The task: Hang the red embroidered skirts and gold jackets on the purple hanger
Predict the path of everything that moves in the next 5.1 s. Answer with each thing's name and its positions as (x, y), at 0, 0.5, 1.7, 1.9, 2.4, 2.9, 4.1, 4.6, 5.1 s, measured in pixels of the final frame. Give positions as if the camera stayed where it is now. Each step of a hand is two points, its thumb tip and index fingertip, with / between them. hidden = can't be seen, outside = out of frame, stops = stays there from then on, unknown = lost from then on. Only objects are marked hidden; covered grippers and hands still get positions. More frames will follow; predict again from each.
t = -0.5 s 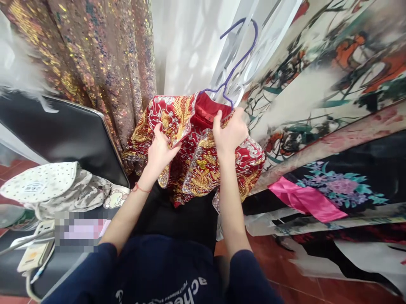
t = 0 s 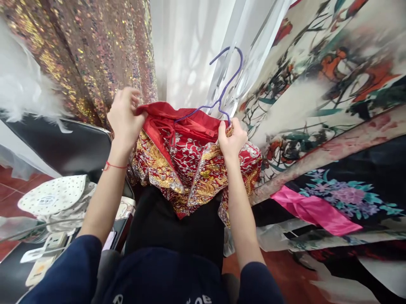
red and gold embroidered jacket: (203, 165) (211, 172) (281, 198) (222, 166) (200, 195) (195, 194) (174, 202) (190, 156) (113, 115)
left hand: (143, 108)/(137, 97) (164, 115)/(165, 118) (176, 126)/(173, 133) (179, 143)/(179, 139) (190, 163)/(190, 159) (178, 159)/(182, 154) (192, 163)/(194, 167) unknown
right hand: (223, 121)/(221, 125) (230, 130)/(221, 129) (335, 176)/(307, 163) (212, 140)/(212, 141) (193, 161)/(195, 153) (212, 181)/(212, 177) (190, 179)/(194, 176) (208, 144)/(216, 149) (134, 117)/(120, 103)

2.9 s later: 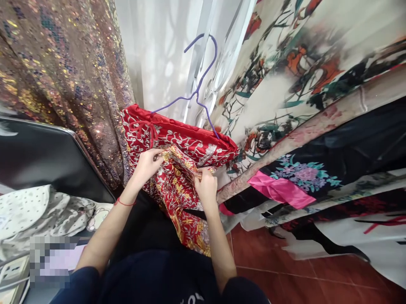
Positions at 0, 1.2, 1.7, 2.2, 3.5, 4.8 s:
red and gold embroidered jacket: (181, 193) (160, 205) (173, 155) (76, 112) (85, 163) outside
left hand: (161, 158)/(165, 153) (174, 162)/(178, 166) unknown
right hand: (198, 177)/(198, 173) (175, 179)/(179, 175) (190, 141)/(199, 146) (104, 114)/(82, 97) (93, 140)/(111, 123) outside/(21, 71)

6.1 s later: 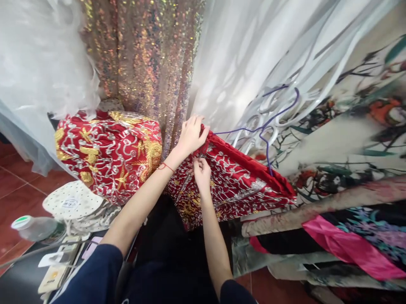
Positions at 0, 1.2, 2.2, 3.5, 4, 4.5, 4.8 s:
red embroidered skirt: (225, 182) (235, 183) (244, 182) (259, 184) (254, 183) (255, 183) (252, 187)
left hand: (207, 128)/(207, 122) (215, 155)/(206, 152) (202, 161)/(206, 153) (220, 150)/(205, 161) (220, 157)/(204, 163) stops
right hand: (193, 158)/(193, 161) (255, 201)/(247, 205) (230, 182)/(222, 193) (216, 162)/(215, 167) (213, 167)/(213, 167) (217, 169)/(215, 176) (215, 175)/(211, 181)

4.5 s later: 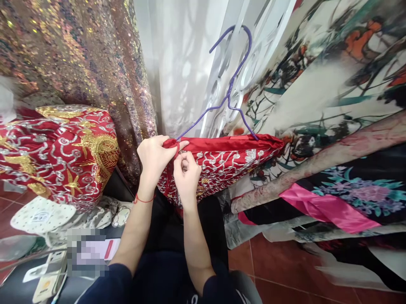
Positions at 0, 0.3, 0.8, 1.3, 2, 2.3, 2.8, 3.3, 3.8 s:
red embroidered skirt: (213, 165) (212, 170) (212, 168) (210, 166) (212, 165) (211, 166) (210, 165) (199, 168) (204, 170)
left hand: (184, 139)/(164, 154) (185, 142)/(167, 154) (184, 140)/(166, 152) (183, 137)/(164, 152) (192, 139)/(175, 147) (193, 139)/(177, 145) (193, 139)/(176, 144) (179, 141)/(179, 136) (154, 133)/(164, 126)
right hand: (178, 156)/(178, 165) (177, 163)/(175, 170) (177, 165)/(175, 172) (178, 161)/(178, 162) (174, 157)/(173, 164) (178, 159)/(179, 167) (176, 178)/(177, 187) (199, 158)/(197, 161) (247, 166)/(248, 168)

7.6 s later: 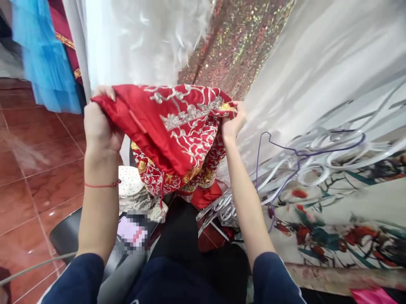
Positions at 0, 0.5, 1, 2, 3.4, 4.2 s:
red embroidered skirt: (174, 133) (152, 157) (157, 157) (140, 157) (246, 161) (243, 212)
left hand: (114, 96)/(108, 99) (99, 160)/(102, 163) (110, 163)/(114, 160) (72, 158)/(95, 151) (158, 179)/(158, 162) (246, 188)/(236, 170)
right hand: (227, 113)/(225, 104) (180, 139)/(167, 125) (144, 147)/(152, 129) (143, 177)/(145, 140) (266, 157)/(265, 158) (258, 217)/(256, 221)

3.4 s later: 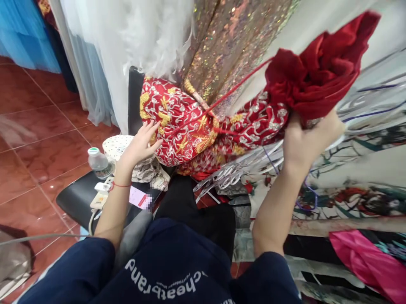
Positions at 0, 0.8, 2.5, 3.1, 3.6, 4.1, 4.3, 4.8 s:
red embroidered skirt: (266, 118) (252, 173) (258, 185) (254, 182) (266, 177) (270, 179) (273, 181) (292, 186)
left hand: (165, 142)/(163, 125) (260, 149)/(249, 133) (244, 123)/(237, 129) (235, 125)/(234, 127) unknown
right hand: (293, 111)/(290, 113) (265, 178)/(262, 182) (293, 229)/(289, 232) (294, 221)/(283, 213) (320, 216)/(309, 206) (334, 212)/(321, 206) (343, 204)/(331, 201) (392, 194)/(380, 193)

